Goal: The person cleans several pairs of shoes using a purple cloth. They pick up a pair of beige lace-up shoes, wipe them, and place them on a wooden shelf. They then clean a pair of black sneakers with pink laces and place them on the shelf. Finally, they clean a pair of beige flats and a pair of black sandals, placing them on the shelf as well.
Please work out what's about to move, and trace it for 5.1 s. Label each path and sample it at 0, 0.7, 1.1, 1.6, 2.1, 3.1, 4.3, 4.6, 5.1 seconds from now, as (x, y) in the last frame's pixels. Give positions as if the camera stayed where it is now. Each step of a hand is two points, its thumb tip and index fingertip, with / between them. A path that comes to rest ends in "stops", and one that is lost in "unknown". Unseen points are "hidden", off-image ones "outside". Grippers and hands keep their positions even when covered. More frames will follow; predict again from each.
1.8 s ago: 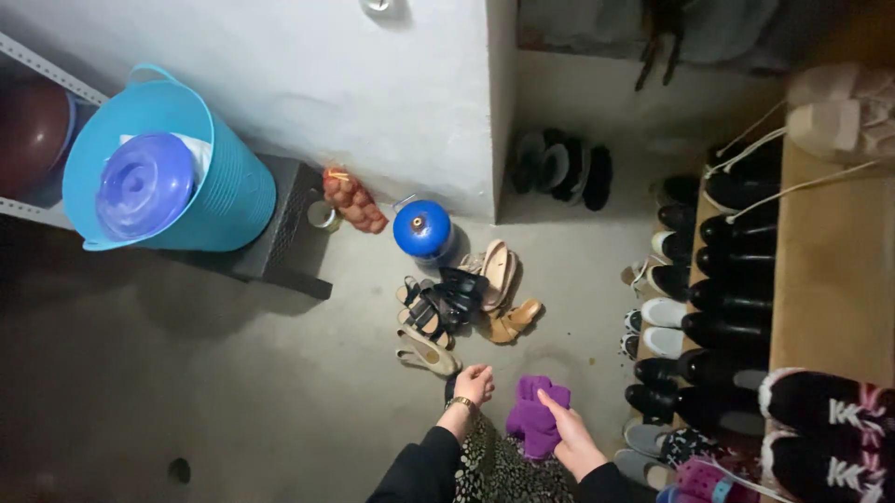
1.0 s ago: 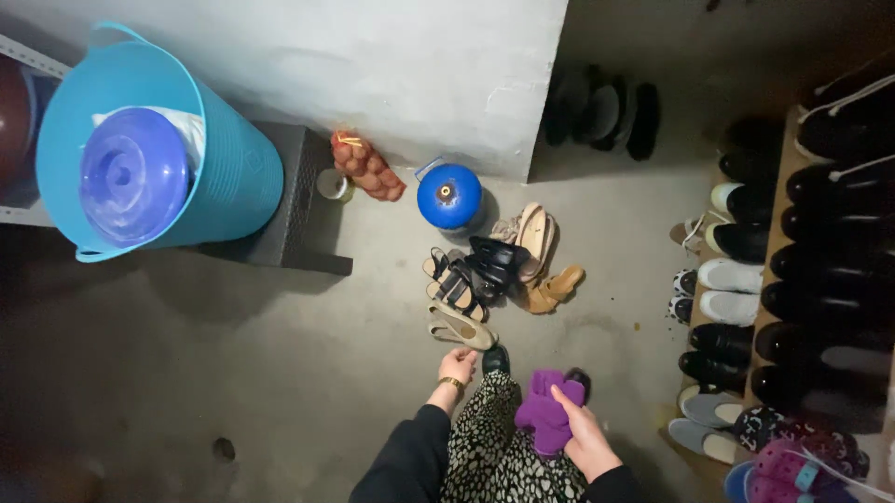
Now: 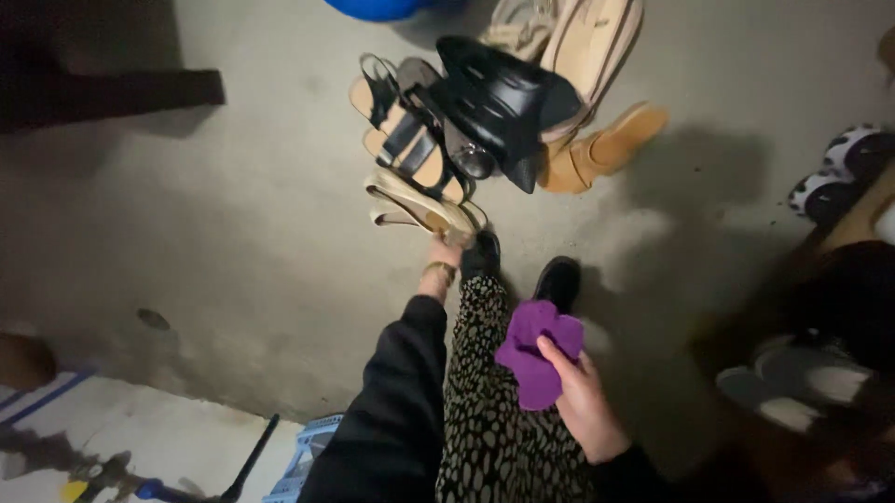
purple cloth: (538, 354) (534, 357) (562, 416) outside hidden hidden hidden hidden hidden
beige perforated flat shoe: (420, 207) (414, 194) (440, 257) outside hidden hidden hidden hidden hidden
left hand: (466, 233)/(446, 228) (446, 218)/(431, 219) (464, 309)/(455, 290) outside unknown
right hand: (545, 340)/(534, 334) (542, 363)/(540, 343) (580, 414)/(572, 394) outside unknown

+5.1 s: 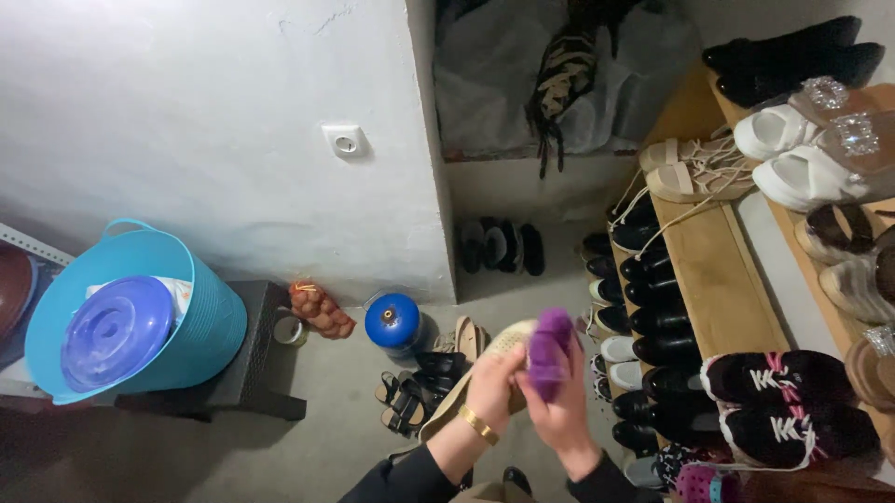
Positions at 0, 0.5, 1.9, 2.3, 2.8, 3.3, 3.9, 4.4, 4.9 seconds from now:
purple cloth: (550, 352) (534, 333) (554, 307) (537, 363) (617, 310) (577, 390) (569, 385) (517, 359) (525, 377)
beige perforated flat shoe: (487, 372) (453, 390) (532, 369) (531, 351) (546, 362) (524, 346) (475, 329) (484, 344) (491, 340)
left hand: (510, 350)/(522, 362) (524, 375)/(519, 381) (535, 451)/(537, 420) (526, 432)/(528, 412) (518, 453)/(530, 421) (452, 329)/(431, 294) (426, 306)/(436, 270) (474, 320)/(492, 288) (482, 327)/(481, 277)
right hand: (539, 373)/(533, 360) (529, 336)/(541, 333) (553, 320)/(560, 312) (528, 376)/(535, 370) (587, 319)/(616, 302) (593, 369)/(597, 368) (580, 362)/(575, 358) (492, 395)/(500, 333) (500, 405)/(520, 374)

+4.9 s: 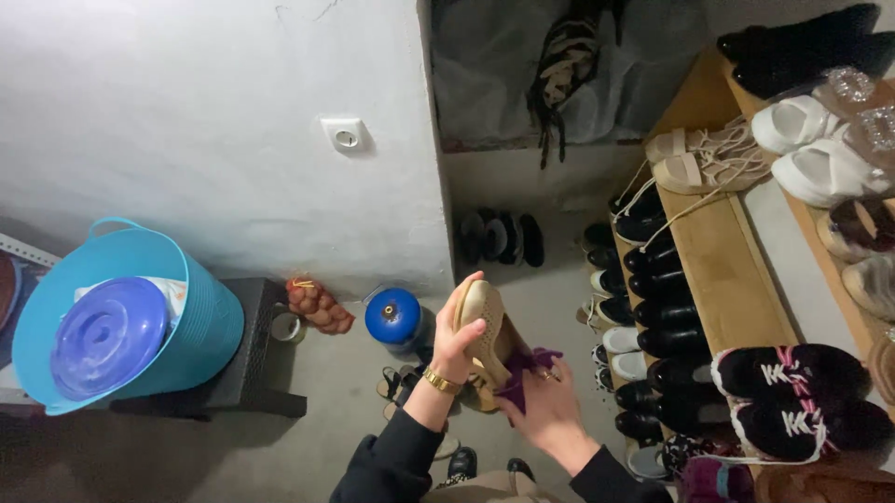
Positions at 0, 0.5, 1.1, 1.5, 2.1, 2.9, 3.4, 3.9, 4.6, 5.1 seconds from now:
purple cloth: (526, 374) (581, 366) (530, 394) (579, 409) (690, 420) (716, 413) (662, 431) stops
beige perforated flat shoe: (491, 338) (483, 331) (513, 323) (575, 351) (706, 369) (730, 304) (716, 290) (703, 293) (726, 274) (725, 274)
left hand: (482, 326)/(479, 274) (424, 294)/(440, 271) (431, 295)/(457, 277) (502, 305)/(516, 304) (605, 340)/(607, 342) (647, 323)/(645, 315) (666, 307)/(665, 301) (664, 309)/(657, 304) (683, 318)/(699, 303) (682, 319)/(700, 305)
right hand: (501, 403)/(521, 371) (588, 351)/(583, 346) (579, 384)/(561, 353) (614, 381)/(612, 373) (726, 396)/(723, 381) (732, 399)/(729, 389) (671, 436)/(685, 425) unknown

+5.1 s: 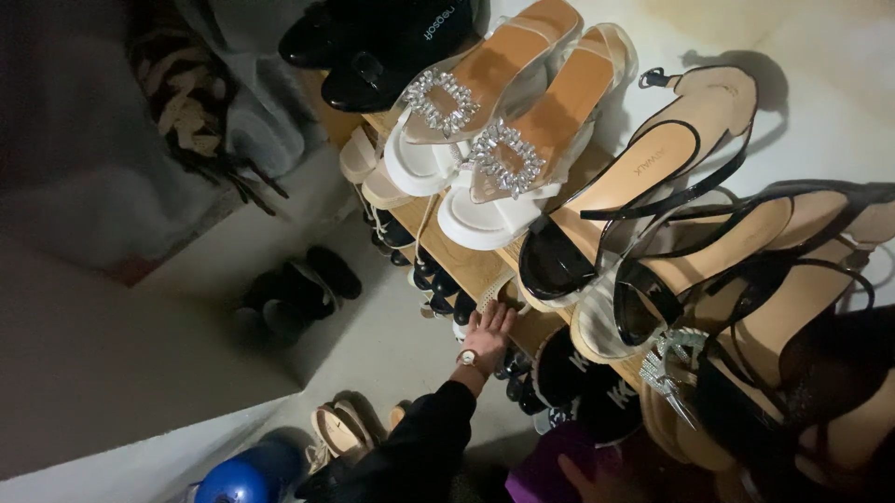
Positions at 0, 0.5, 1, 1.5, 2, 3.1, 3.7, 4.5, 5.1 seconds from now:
purple cloth: (551, 457) (550, 457) (537, 443) outside outside outside outside outside outside
beige perforated flat shoe: (503, 295) (534, 290) stops
left hand: (502, 336)/(511, 308) (492, 342)/(499, 310) (438, 393)/(439, 357) outside/(385, 489) outside outside (396, 502)/outside outside outside

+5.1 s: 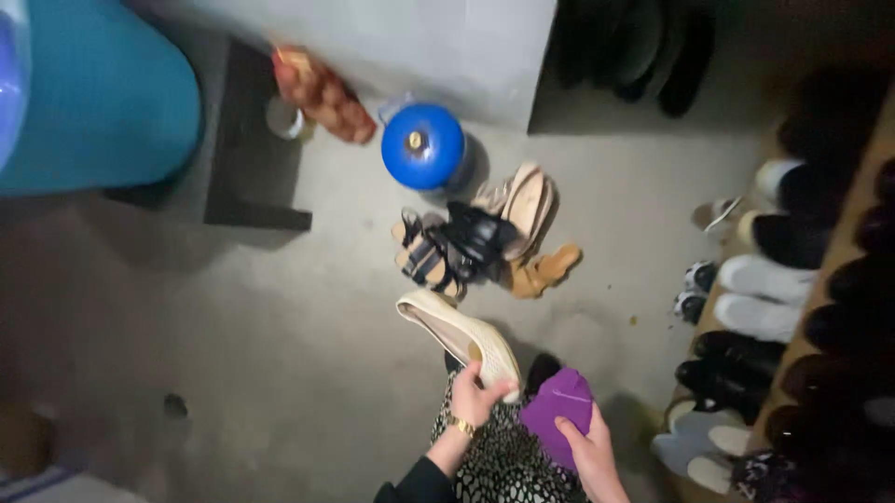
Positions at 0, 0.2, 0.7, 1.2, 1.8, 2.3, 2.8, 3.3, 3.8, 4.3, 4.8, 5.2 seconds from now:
purple cloth: (558, 415) (578, 434) outside outside (699, 453) outside outside outside outside outside outside outside
beige perforated flat shoe: (461, 340) (488, 352) (650, 363) (608, 394) (517, 302) outside outside (705, 484) (748, 497) (757, 454) (774, 416) (825, 421)
left hand: (512, 383)/(496, 371) (545, 416)/(526, 393) outside/(679, 475) (689, 484)/(705, 459) (613, 366)/(620, 343) (732, 486)/(808, 483) (752, 425)/(887, 425) outside outside outside/(730, 490) outside outside
right hand: (559, 418)/(566, 393) (569, 434)/(580, 406) (687, 465)/(677, 430) outside/(677, 453) outside/(687, 455) outside outside/(623, 502) outside outside outside outside outside

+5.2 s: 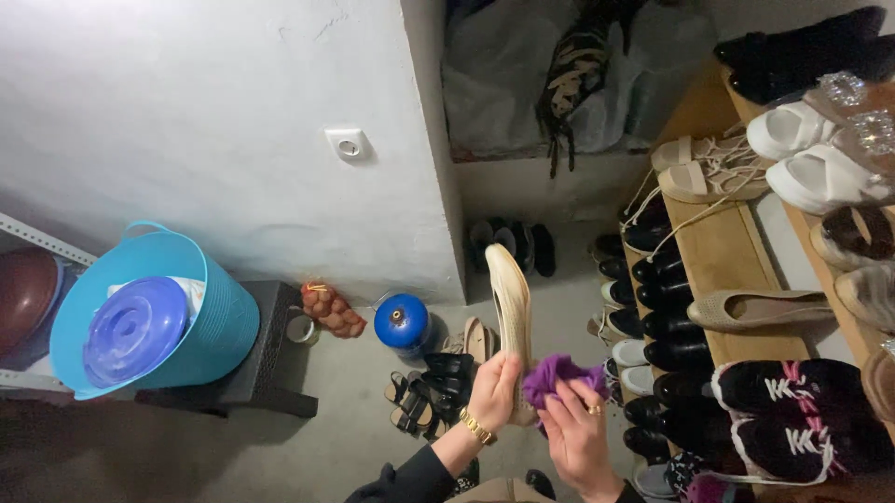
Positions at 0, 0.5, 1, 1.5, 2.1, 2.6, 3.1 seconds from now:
purple cloth: (562, 381) (580, 283) (580, 341) (569, 359) (555, 415) (523, 464) (529, 454)
beige perforated flat shoe: (512, 324) (550, 360) (513, 359) (465, 400) (476, 349) (517, 335) (580, 336)
left hand: (516, 358)/(520, 374) (555, 438)/(533, 436) (528, 372)/(533, 365) (515, 352)/(560, 360) (517, 329)/(529, 335) (544, 413)/(526, 380) (584, 392)/(578, 352)
right hand: (541, 407)/(546, 392) (565, 300)/(572, 293) (566, 345)/(580, 320) (537, 370)/(542, 352) (559, 394)/(564, 381) (527, 413)/(520, 404) (561, 408)/(548, 398)

